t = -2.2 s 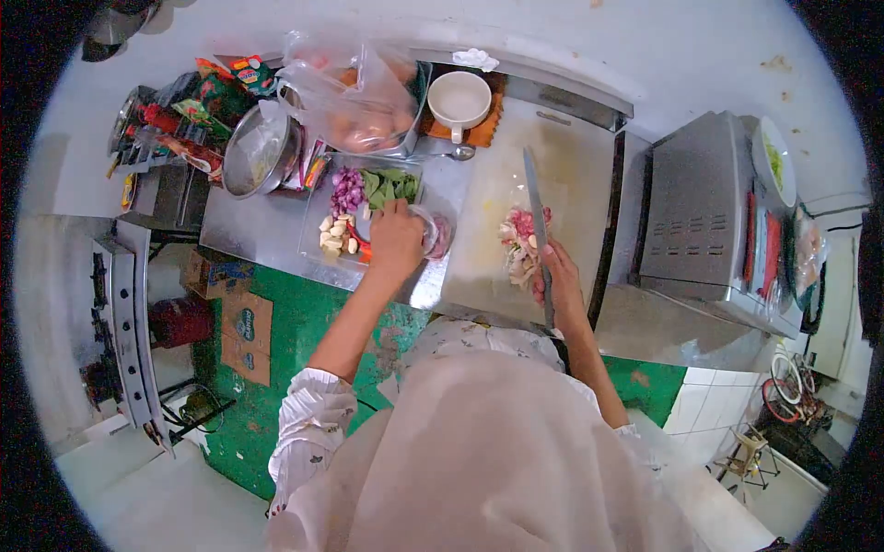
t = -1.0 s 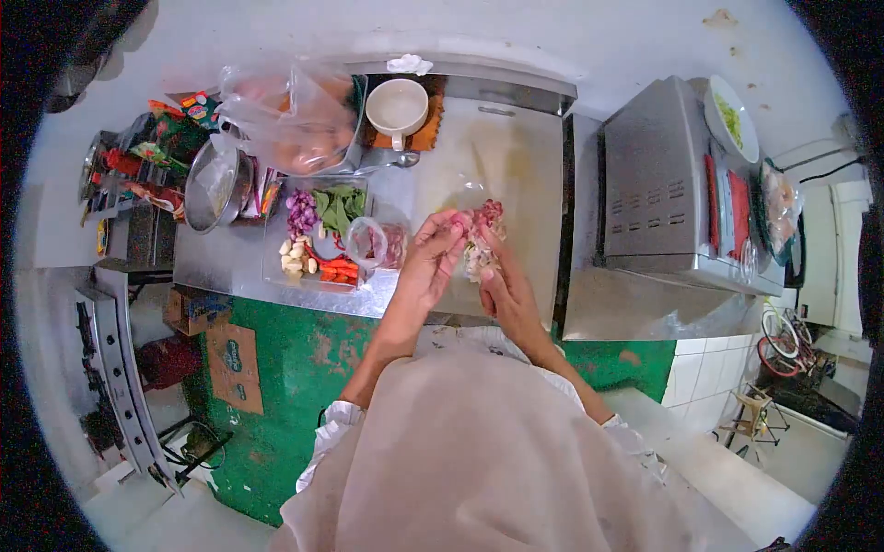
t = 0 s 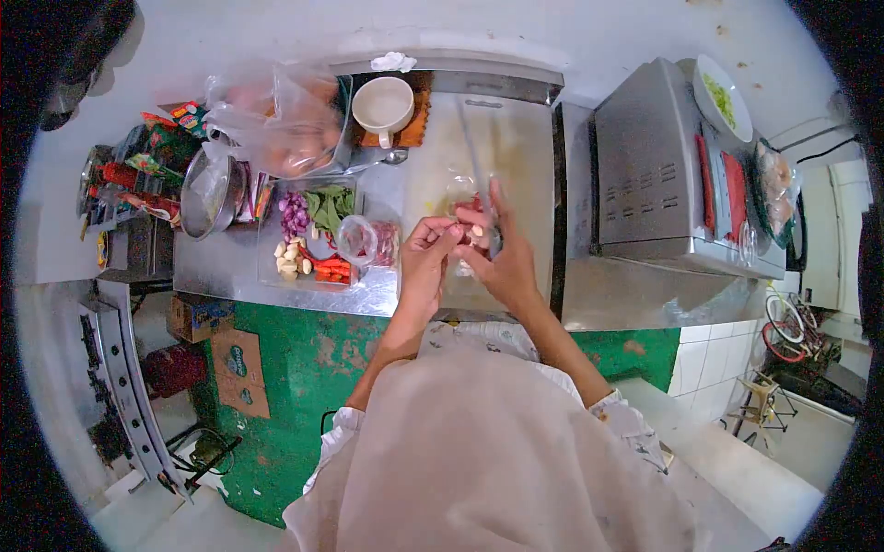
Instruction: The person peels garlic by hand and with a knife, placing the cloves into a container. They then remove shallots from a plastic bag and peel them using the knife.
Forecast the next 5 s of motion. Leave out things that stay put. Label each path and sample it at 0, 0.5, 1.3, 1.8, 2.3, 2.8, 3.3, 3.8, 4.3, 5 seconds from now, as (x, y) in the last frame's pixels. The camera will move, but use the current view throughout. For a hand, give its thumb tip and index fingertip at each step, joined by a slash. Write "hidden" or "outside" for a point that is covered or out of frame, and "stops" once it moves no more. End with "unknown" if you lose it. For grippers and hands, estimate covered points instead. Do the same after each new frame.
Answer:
large kitchen knife: (482, 190) (517, 189) (507, 182) (441, 225) (436, 227) (438, 221) (439, 208) (472, 206) (469, 209) (479, 208)
small purple shallot: (457, 230) (460, 226) (448, 220) (442, 217) (441, 220) (439, 234) (441, 230) (449, 221) (449, 226) (438, 222)
left hand: (457, 224)/(456, 220) (453, 224)/(455, 210) (435, 220)/(438, 209) (439, 223)/(436, 203) (440, 228)/(440, 208) (441, 228)/(445, 211) (443, 225)/(443, 211) (446, 224)/(444, 207) (453, 228)/(447, 210) (434, 225)/(433, 199)
right hand: (459, 241)/(495, 179) (472, 223)/(497, 188) (490, 190)/(508, 171) (467, 253)/(471, 215) (461, 257)/(462, 212) (462, 256)/(459, 224) (460, 244)/(457, 220) (492, 220)/(469, 228) (490, 221)/(468, 233) (485, 205)/(472, 217)

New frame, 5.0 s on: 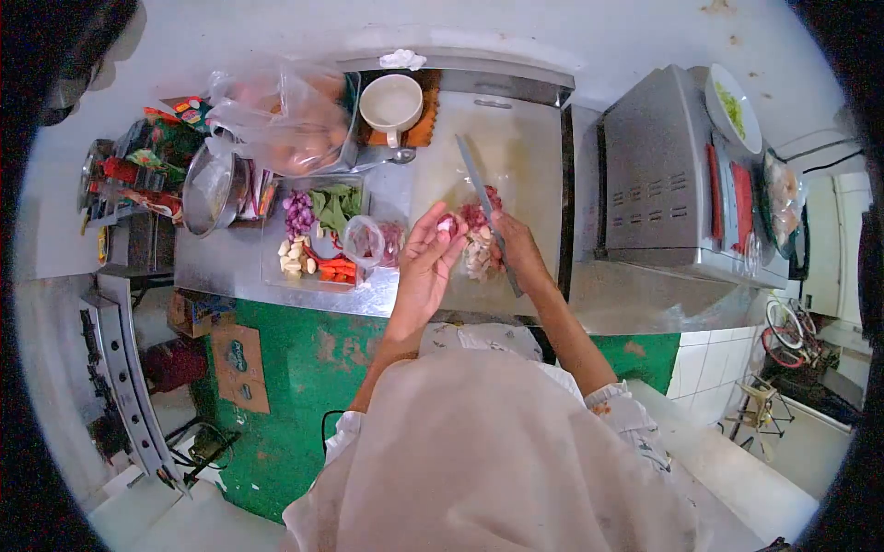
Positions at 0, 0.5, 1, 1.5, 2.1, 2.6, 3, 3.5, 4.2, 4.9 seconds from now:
large kitchen knife: (488, 211) (445, 228) (438, 231) (437, 227) (463, 219) (440, 229) (439, 225) (472, 209) (437, 229) (445, 215)
left hand: (443, 229)/(443, 202) (444, 225)/(441, 206) (439, 227)/(431, 215) (440, 228)/(430, 222) (437, 224)/(433, 214) (438, 225)/(430, 218) (437, 225)/(433, 220) (445, 223)/(448, 208) stops
right hand: (495, 209)/(480, 220) (467, 261)/(473, 221) (465, 264)/(463, 222) (464, 260)/(462, 222) (478, 246)/(469, 221) (462, 262)/(465, 222) (463, 257)/(459, 223) (487, 232)/(476, 210) (463, 264)/(459, 221) (471, 255)/(467, 219)

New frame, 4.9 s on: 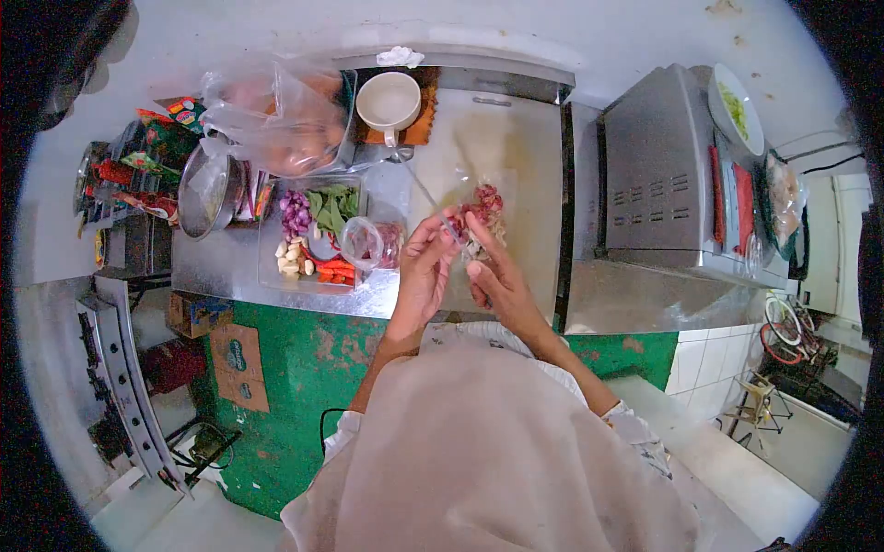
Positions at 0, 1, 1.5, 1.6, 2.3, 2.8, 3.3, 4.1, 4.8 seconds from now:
large kitchen knife: (445, 218) (483, 211) (483, 214) (484, 214) (491, 217) (509, 222) (496, 220) (444, 231) (442, 232)
small purple shallot: (453, 226) (451, 227) (446, 224) (447, 225) (452, 232) (479, 236) (465, 227) (451, 224) hidden
left hand: (443, 225)/(448, 205) (441, 224)/(443, 213) (435, 221)/(441, 212) (435, 221)/(441, 211) (443, 224)/(446, 210) (479, 256)/(486, 215) (458, 224)/(463, 211) (447, 228)/(449, 211) (446, 231)/(448, 216)
right hand: (472, 259)/(467, 222) (492, 217)/(487, 206) (492, 220)/(485, 205) (492, 220)/(480, 213) (506, 220)/(493, 240) (531, 217)/(525, 254) (514, 245)/(506, 213) (476, 266)/(474, 219) (465, 261)/(472, 223)

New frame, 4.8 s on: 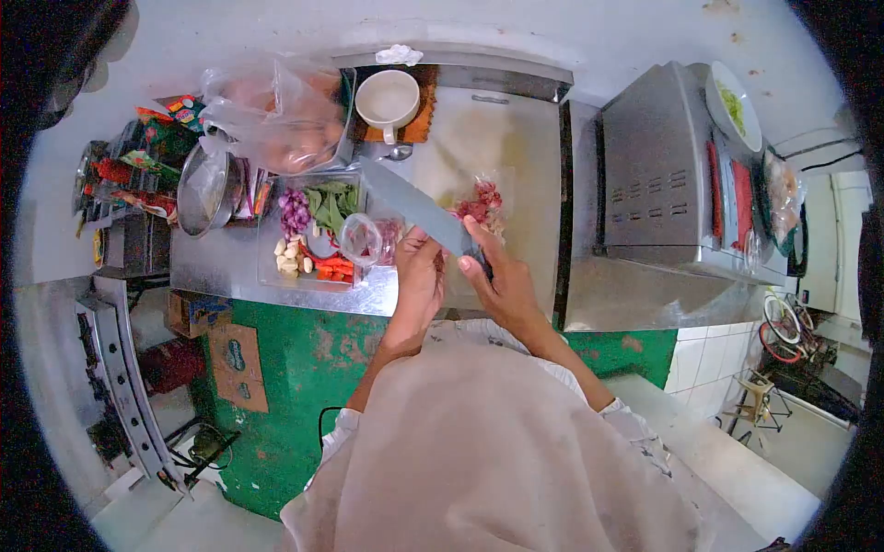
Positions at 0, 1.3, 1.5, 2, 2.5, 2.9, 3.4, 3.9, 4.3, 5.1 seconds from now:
large kitchen knife: (441, 228) (448, 221) (447, 220) (482, 211) (461, 227) (470, 215) (469, 216) (491, 199) (504, 203) (476, 225)
left hand: (445, 227)/(447, 212) (450, 226)/(452, 206) (452, 228)/(451, 207) (453, 225)/(452, 205) (456, 225)/(451, 204) (461, 228)/(444, 200) (458, 224)/(445, 205) (462, 224)/(447, 200) (432, 219)/(433, 200) (437, 222)/(428, 195)
right hand: (464, 257)/(471, 219) (474, 259)/(478, 214) (473, 258)/(475, 216) (504, 232)/(479, 248) (478, 255)/(477, 213) (488, 243)/(477, 220) (486, 243)/(474, 220) (503, 223)/(491, 203) (515, 216)/(501, 203) (491, 228)/(474, 228)

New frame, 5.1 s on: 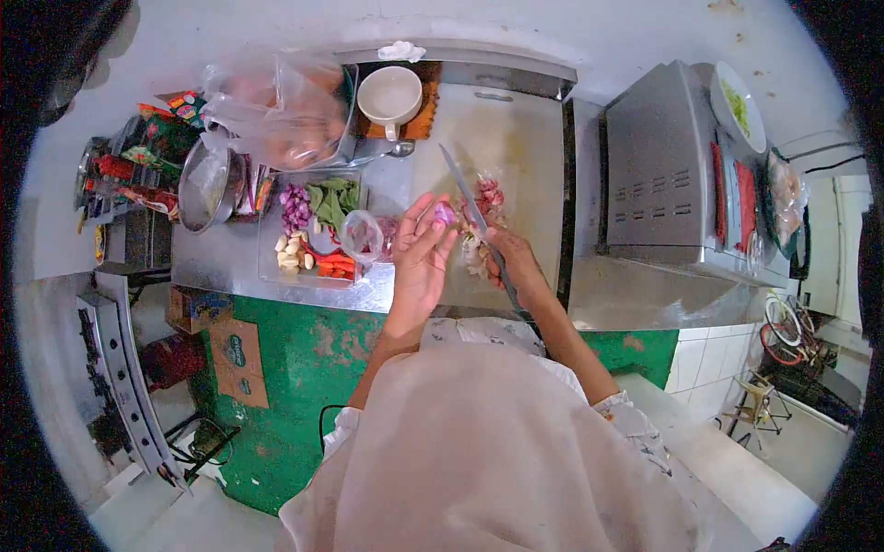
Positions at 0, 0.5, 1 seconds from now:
large kitchen knife: (478, 222) (457, 218) (450, 218)
right hand: (492, 225)/(476, 225) (477, 249)/(480, 208) (474, 254)/(472, 214)

